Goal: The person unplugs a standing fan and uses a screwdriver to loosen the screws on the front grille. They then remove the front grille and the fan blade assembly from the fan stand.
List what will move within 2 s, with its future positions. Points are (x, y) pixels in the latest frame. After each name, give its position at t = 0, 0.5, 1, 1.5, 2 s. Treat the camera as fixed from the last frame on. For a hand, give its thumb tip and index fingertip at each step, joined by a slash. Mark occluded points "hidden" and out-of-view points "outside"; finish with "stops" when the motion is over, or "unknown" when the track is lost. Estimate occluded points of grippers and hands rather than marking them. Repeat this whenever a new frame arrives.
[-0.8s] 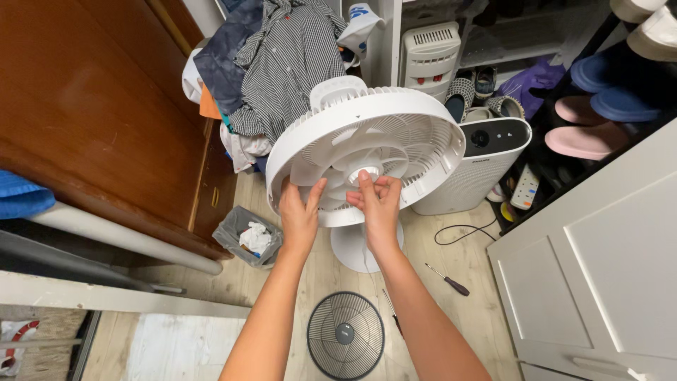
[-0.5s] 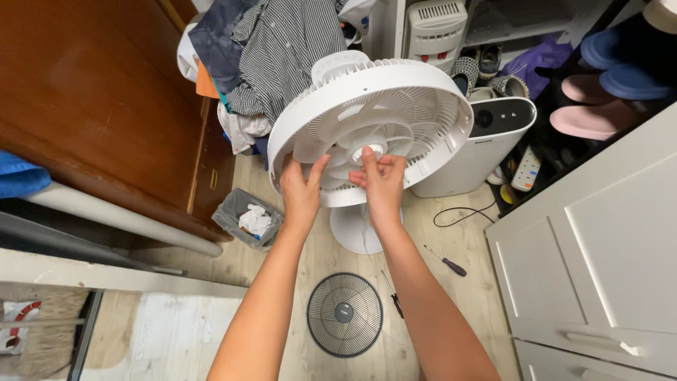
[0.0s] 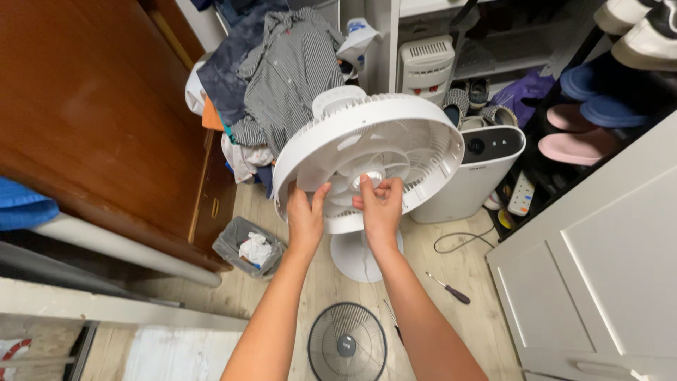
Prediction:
left hand: (327, 186)/(311, 175) (331, 181)/(315, 172) (329, 186)/(316, 174) (331, 187)/(316, 175) (334, 191)/(325, 178)

